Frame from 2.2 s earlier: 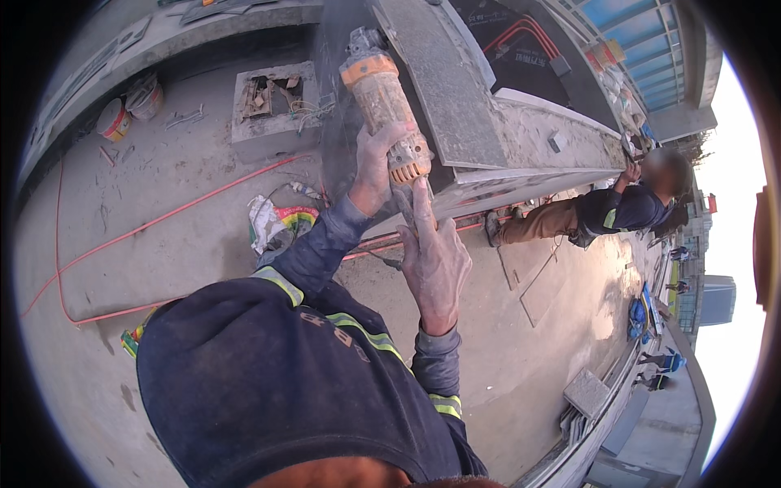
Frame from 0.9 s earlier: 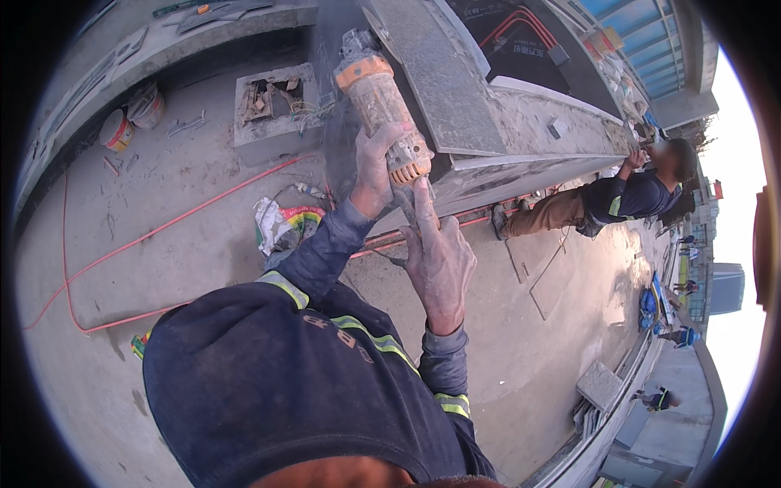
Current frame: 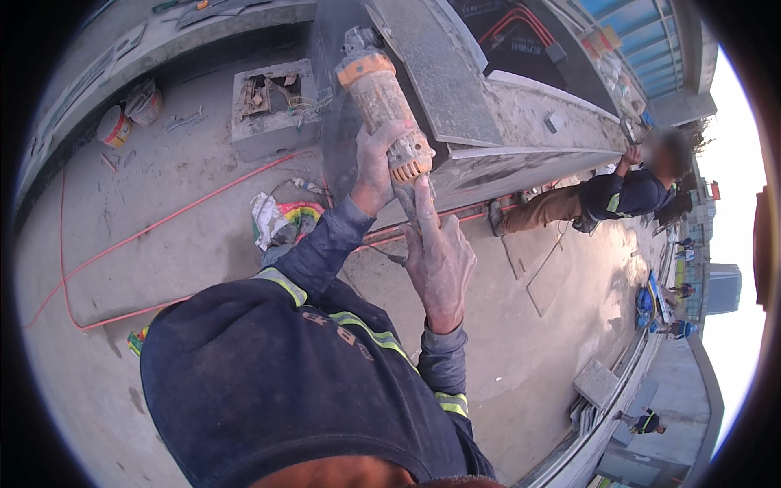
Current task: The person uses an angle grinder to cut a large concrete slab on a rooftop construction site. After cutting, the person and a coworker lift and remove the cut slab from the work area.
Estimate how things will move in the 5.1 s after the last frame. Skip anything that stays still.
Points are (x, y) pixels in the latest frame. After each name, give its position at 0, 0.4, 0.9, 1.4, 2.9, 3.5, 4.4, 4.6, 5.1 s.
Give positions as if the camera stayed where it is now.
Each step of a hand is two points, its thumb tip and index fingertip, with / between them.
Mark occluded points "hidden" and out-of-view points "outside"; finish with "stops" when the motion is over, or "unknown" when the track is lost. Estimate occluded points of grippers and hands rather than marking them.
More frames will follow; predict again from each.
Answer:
orange angle grinder: (383, 106) (384, 110) (387, 115) (389, 119) (391, 129) (391, 134) (393, 141) stops
left hand: (399, 121)/(411, 123) (401, 127)/(412, 128) (405, 131)/(415, 131) (406, 138)/(417, 137) unknown
right hand: (412, 235)/(427, 179) (412, 239)/(429, 183) (415, 242)/(432, 188) (415, 248)/(432, 195) (416, 260)/(432, 208) (416, 265)/(434, 214) (415, 270)/(434, 221) unknown

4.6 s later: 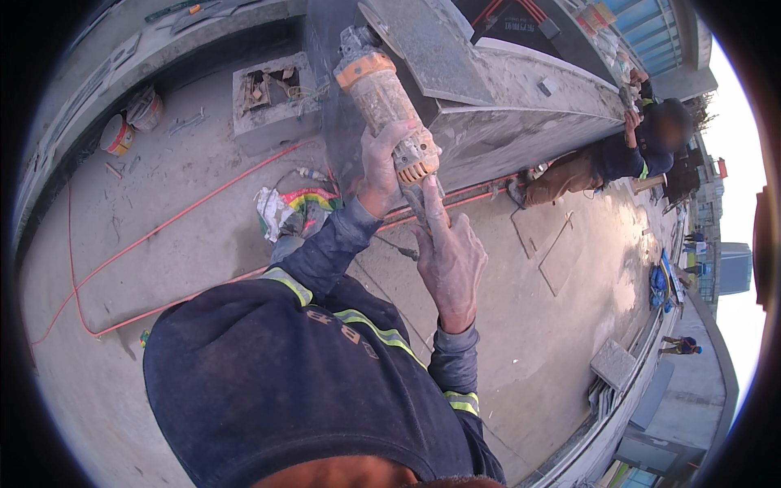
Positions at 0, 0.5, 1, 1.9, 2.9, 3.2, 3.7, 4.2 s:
orange angle grinder: (386, 105) (387, 107) (389, 111) (391, 120) (400, 128) (400, 129) (402, 134) (403, 139)
left hand: (400, 121)/(412, 121) (402, 125)/(414, 124) (403, 130)/(417, 130) (411, 141)/(421, 138) (422, 149)/(428, 144) (421, 153)/(429, 149) (423, 159)/(432, 153) (425, 164)/(436, 161)

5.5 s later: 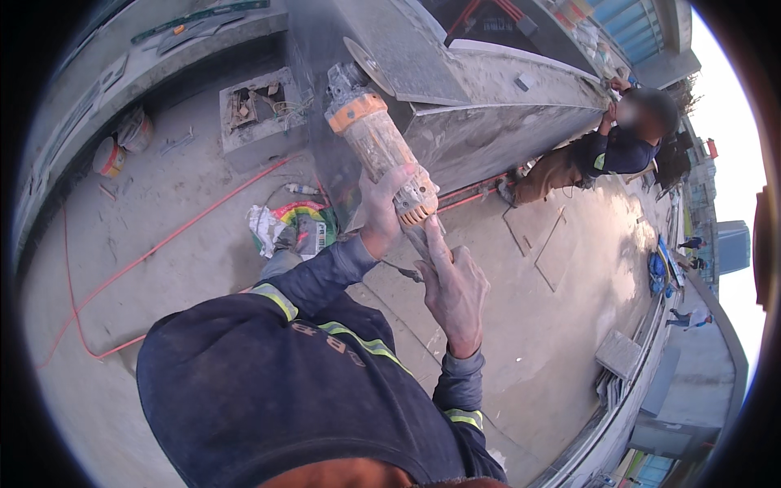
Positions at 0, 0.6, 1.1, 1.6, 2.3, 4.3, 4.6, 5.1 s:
orange angle grinder: (382, 145) (383, 154) (383, 145) (383, 146) (360, 106) (331, 41) (325, 34) (333, 41)
left hand: (400, 167)/(410, 161) (412, 179)/(411, 169) (405, 168)/(413, 162) (404, 169)/(411, 163) (379, 124)/(390, 122) (354, 47)/(352, 47) (347, 39)/(348, 40) (355, 46)/(354, 47)
right hand: (422, 268)/(431, 220) (425, 279)/(437, 229) (423, 269)/(434, 218) (422, 271)/(434, 219) (404, 225)/(411, 172) (366, 129)/(374, 80) (360, 121)/(366, 73) (369, 132)/(374, 85)

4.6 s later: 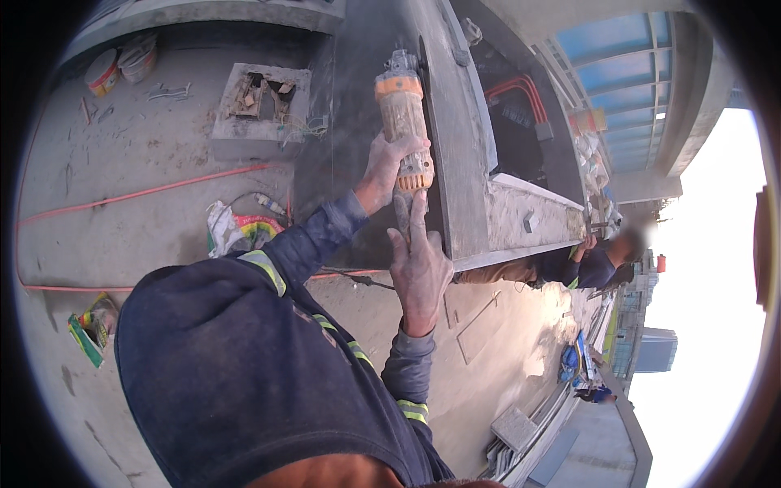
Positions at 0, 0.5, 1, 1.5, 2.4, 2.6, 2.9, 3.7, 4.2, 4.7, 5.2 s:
orange angle grinder: (404, 121) (409, 134) (406, 119) (405, 102) (402, 72) (401, 71) (403, 82) (423, 70) (379, 41) (394, 58) (403, 72)
left hand: (425, 144)/(420, 137) (430, 159)/(423, 149) (427, 139)/(421, 133) (424, 118)/(421, 116) (419, 87)/(416, 88) (419, 87)/(415, 88) (422, 98)/(417, 96) (439, 88)/(436, 87) (393, 55)/(395, 57) (412, 70)/(411, 72) (421, 83)/(418, 86)
right hand: (395, 235)/(426, 195) (399, 250)/(427, 210) (397, 231)/(424, 191) (392, 211)/(420, 171) (391, 171)/(416, 132) (392, 171)/(416, 132) (393, 185)/(419, 145) (399, 176)/(429, 137) (381, 153)/(402, 106) (392, 158)/(414, 117) (396, 170)/(418, 132)

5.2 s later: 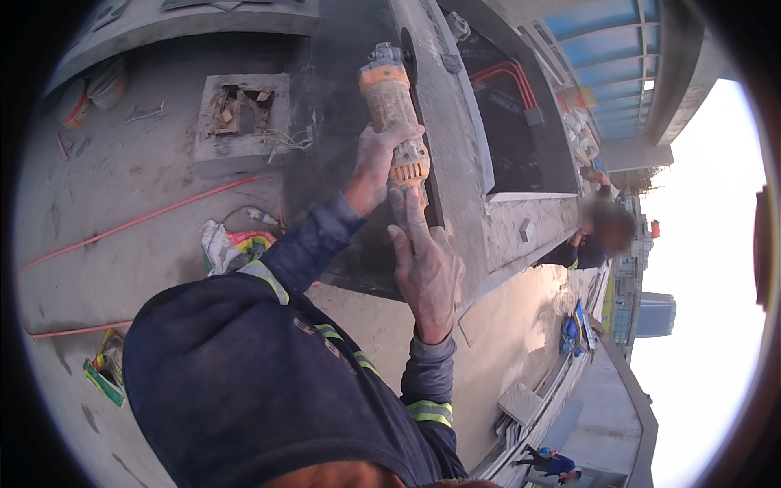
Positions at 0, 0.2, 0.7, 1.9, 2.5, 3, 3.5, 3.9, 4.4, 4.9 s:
orange angle grinder: (393, 112) (393, 114) (392, 114) (395, 124) (397, 133) (395, 137) (395, 143) (402, 148) (401, 157) (403, 166)
left hand: (415, 125)/(412, 124) (418, 130)/(413, 129) (414, 130)/(411, 127) (416, 141)/(415, 138) (416, 150)/(415, 146) (418, 158)/(415, 153) (418, 161)/(417, 156) (421, 168)/(419, 163) (421, 174)/(418, 168) (422, 181)/(420, 174)
right hand: (395, 232)/(416, 189) (396, 236)/(417, 193) (395, 236)/(414, 194) (397, 244)/(417, 203) (398, 255)/(418, 213) (397, 259)/(418, 218) (398, 263)/(419, 223) (400, 269)/(421, 230) (401, 275)/(421, 237) (402, 285)/(424, 247)

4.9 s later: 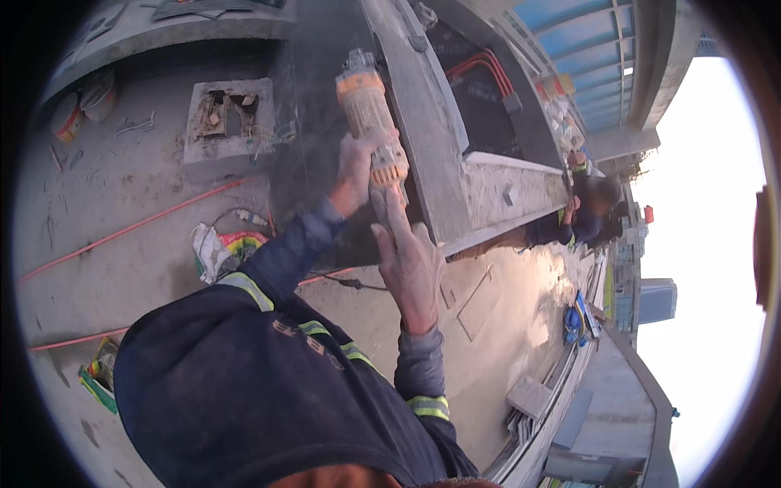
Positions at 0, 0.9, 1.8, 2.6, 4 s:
orange angle grinder: (369, 116) (368, 117) (374, 126) (373, 127) (377, 145)
left hand: (388, 129)/(387, 128) (391, 131)/(389, 131) (394, 140)/(393, 139) (395, 145)/(393, 141) (391, 158)/(394, 158)
right hand: (378, 233)/(395, 189) (378, 231)/(394, 189) (385, 243)/(402, 201) (384, 242)/(402, 201) (384, 264)/(403, 222)

